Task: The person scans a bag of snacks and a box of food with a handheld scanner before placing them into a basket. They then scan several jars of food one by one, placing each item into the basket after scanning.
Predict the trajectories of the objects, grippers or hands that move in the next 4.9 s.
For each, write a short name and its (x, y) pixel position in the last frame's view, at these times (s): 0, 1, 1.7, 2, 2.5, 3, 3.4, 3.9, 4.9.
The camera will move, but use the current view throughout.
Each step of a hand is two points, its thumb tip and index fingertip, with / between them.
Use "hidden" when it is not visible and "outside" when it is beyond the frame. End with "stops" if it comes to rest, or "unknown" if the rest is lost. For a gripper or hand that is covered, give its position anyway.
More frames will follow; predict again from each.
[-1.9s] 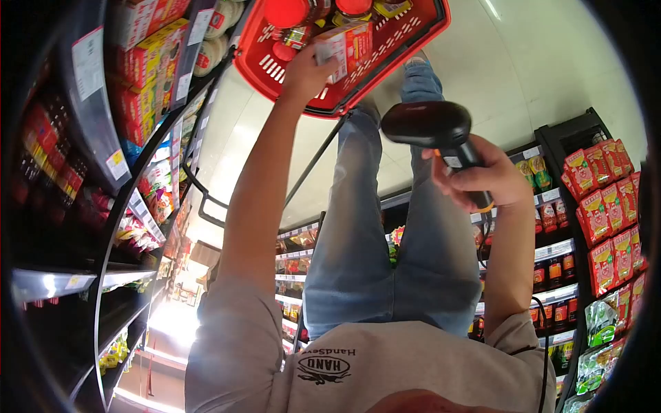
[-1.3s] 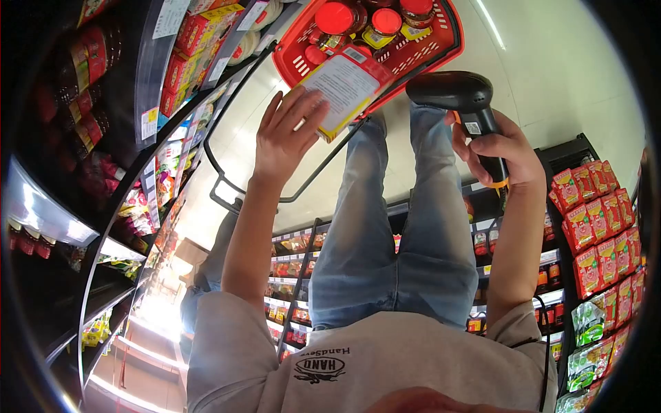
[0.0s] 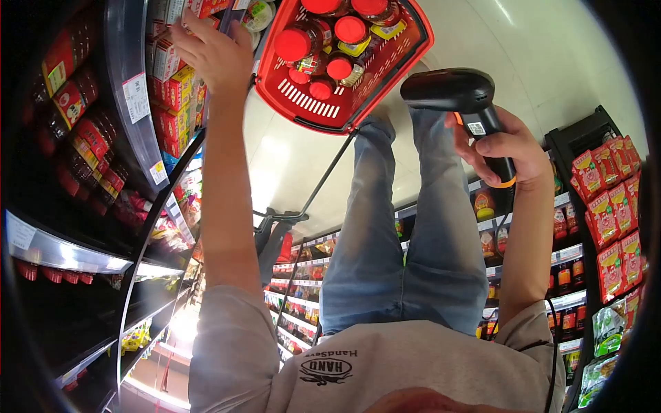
black handheld barcode scanner: (463, 101) outside outside outside outside outside outside (310, 349) (334, 289)
large red-lidded dark sauce jar: (302, 41) (293, 245) outside outside (222, 399) (216, 349) (166, 225) (137, 155) (120, 144)
left hand: (233, 19)/(191, 11) (291, 296)/(235, 252) outside outside (235, 412)/(205, 410) (227, 389)/(198, 379) (172, 303)/(157, 283) (122, 208)/(124, 205) (97, 191)/(88, 185)
right hand: (483, 148)/(450, 124) outside/(517, 368) outside outside outside/(203, 409) outside outside/(271, 409) (316, 368)/(310, 346) (341, 313)/(331, 296)

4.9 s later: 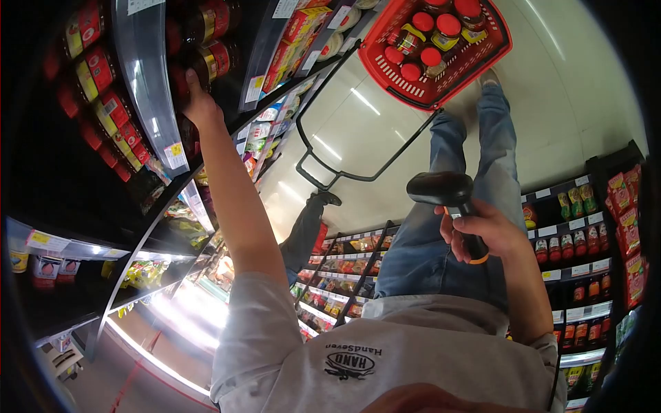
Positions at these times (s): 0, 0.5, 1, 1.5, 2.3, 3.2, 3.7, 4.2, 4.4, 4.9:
black handheld barcode scanner: (449, 197) (473, 197) (497, 166) (496, 162) (496, 66) (368, 84) (369, 86) (379, 97) (379, 98) (431, 113)
large red-lidded dark sauce jar: (208, 65) (194, 72) hidden hidden (192, 83) (192, 83) (192, 83) hidden hidden hidden
large red-lidded dark sauce jar: (437, 4) hidden hidden hidden (407, 70) (340, 125) (285, 122) (205, 102) stops
left hand: (192, 71)/(178, 71) (207, 66)/(201, 68) (420, 41)/(398, 30) outside (373, 69)/(376, 71) (330, 163)/(337, 151) (283, 157)/(265, 140) (196, 111)/(178, 110) (186, 106)/(173, 107) (339, 108)/(342, 88)
right hand: (457, 220)/(439, 212) (480, 219)/(462, 210) (503, 183)/(486, 181) (500, 180)/(487, 173) (504, 89)/(484, 88) (377, 99)/(374, 104) (380, 105)/(374, 106) (387, 117)/(383, 115) (388, 118)/(383, 115) (440, 128)/(431, 130)

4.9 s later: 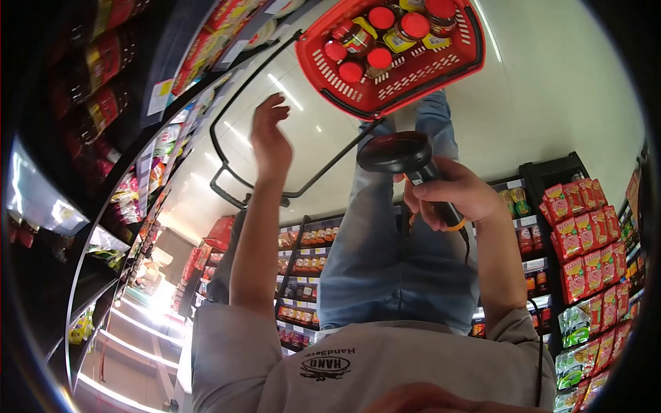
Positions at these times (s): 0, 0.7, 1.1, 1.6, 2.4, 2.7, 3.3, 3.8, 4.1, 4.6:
black handheld barcode scanner: (406, 161) (457, 156) (544, 236) hidden outside outside hidden hidden hidden hidden
small red-lidded chili sauce jar: (350, 41) (347, 40) (364, 86) outside outside outside hidden hidden hidden hidden
left hand: (268, 123)/(275, 97) (367, 35)/(328, 46) (374, 102)/(362, 72) outside (165, 412)/outside outside unknown
right hand: (418, 189)/(400, 180) (461, 178)/(449, 173) (536, 279)/(525, 249) unknown

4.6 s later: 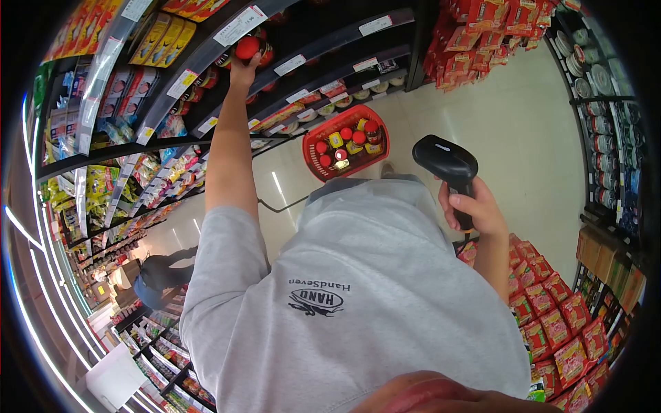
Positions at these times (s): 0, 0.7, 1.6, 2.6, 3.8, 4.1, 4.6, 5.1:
black handheld barcode scanner: (449, 167) (425, 177) (424, 183) (396, 178) (439, 178) (427, 181) (397, 178) (384, 191)
small red-lidded chili sauce jar: (254, 51) (254, 50) (244, 61) (224, 80) (333, 53) (346, 62) (381, 36) hidden
left hand: (261, 53)/(244, 47) (264, 55)/(237, 43) (252, 65)/(230, 49) (228, 78)/(210, 72) (341, 59)/(316, 40) (357, 66)/(338, 49) (389, 44)/(381, 34) (370, 120)/(363, 112)
right hand: (452, 197)/(443, 186) (428, 208)/(425, 198) (424, 216)/(423, 204) (399, 209)/(401, 200) (436, 204)/(433, 199) (427, 200)/(424, 199) (401, 189)/(393, 186) (386, 198)/(382, 197)

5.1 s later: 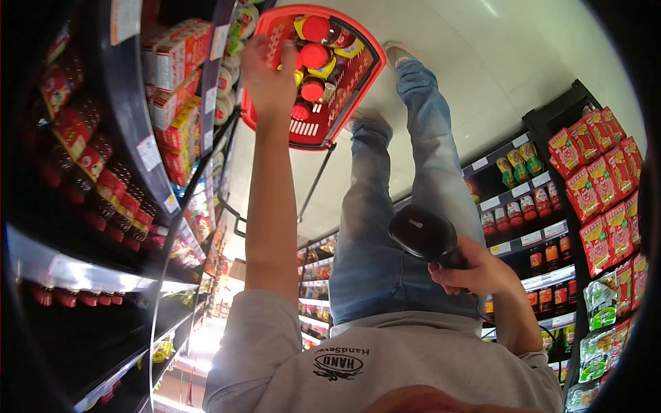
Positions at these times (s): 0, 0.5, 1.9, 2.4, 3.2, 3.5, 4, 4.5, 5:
black handheld barcode scanner: (427, 236) (414, 224) (328, 272) (328, 333) outside outside outside (496, 390) (468, 279)
red-lidded chili paste jar: (324, 31) (330, 33) (185, 212) (194, 239) (183, 394) (112, 410) hidden hidden hidden
left hand: (292, 45)/(264, 39) (333, 32)/(310, 17) (181, 239)/(178, 226) (185, 265)/(183, 244) (186, 400)/(166, 378) outside/(101, 389) unknown
right hand: (435, 277)/(426, 252) (419, 259)/(414, 240) (338, 305)/(330, 281) (338, 360)/(338, 335) outside outside outside outside/(474, 388) (458, 342)/(453, 290)

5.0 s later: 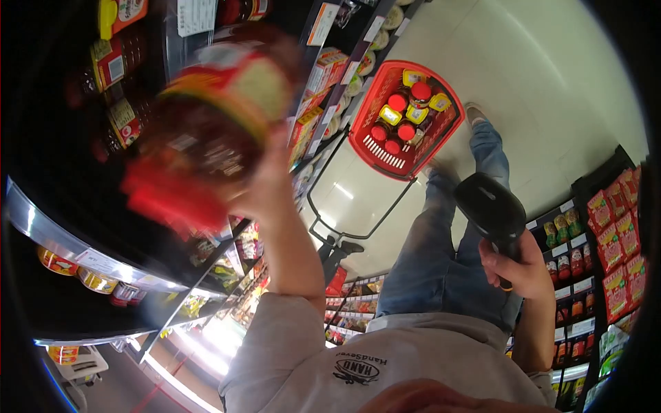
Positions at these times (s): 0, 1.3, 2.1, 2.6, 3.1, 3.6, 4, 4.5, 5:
black handheld barcode scanner: (494, 215) (465, 218) (447, 226) (445, 248) outside outside outside (478, 354) (497, 288)
red-lidded chili paste jar: (215, 126) (243, 139) (244, 173) (247, 179) (268, 274) (253, 339) (244, 331) (134, 183) (113, 88)
left hand: (272, 107)/(170, 131) (257, 135)/(231, 135) (250, 166)/(236, 164) (257, 175)/(235, 175) (286, 284)/(254, 261) (275, 354)/(242, 327) (263, 347)/(231, 318) (138, 182)/(117, 173) (127, 81)/(96, 94)
right hand: (489, 262)/(486, 226) (464, 257)/(463, 236) (447, 261)/(446, 241) (445, 287)/(445, 264) outside outside outside (463, 382)/(475, 358) (489, 325)/(495, 300)

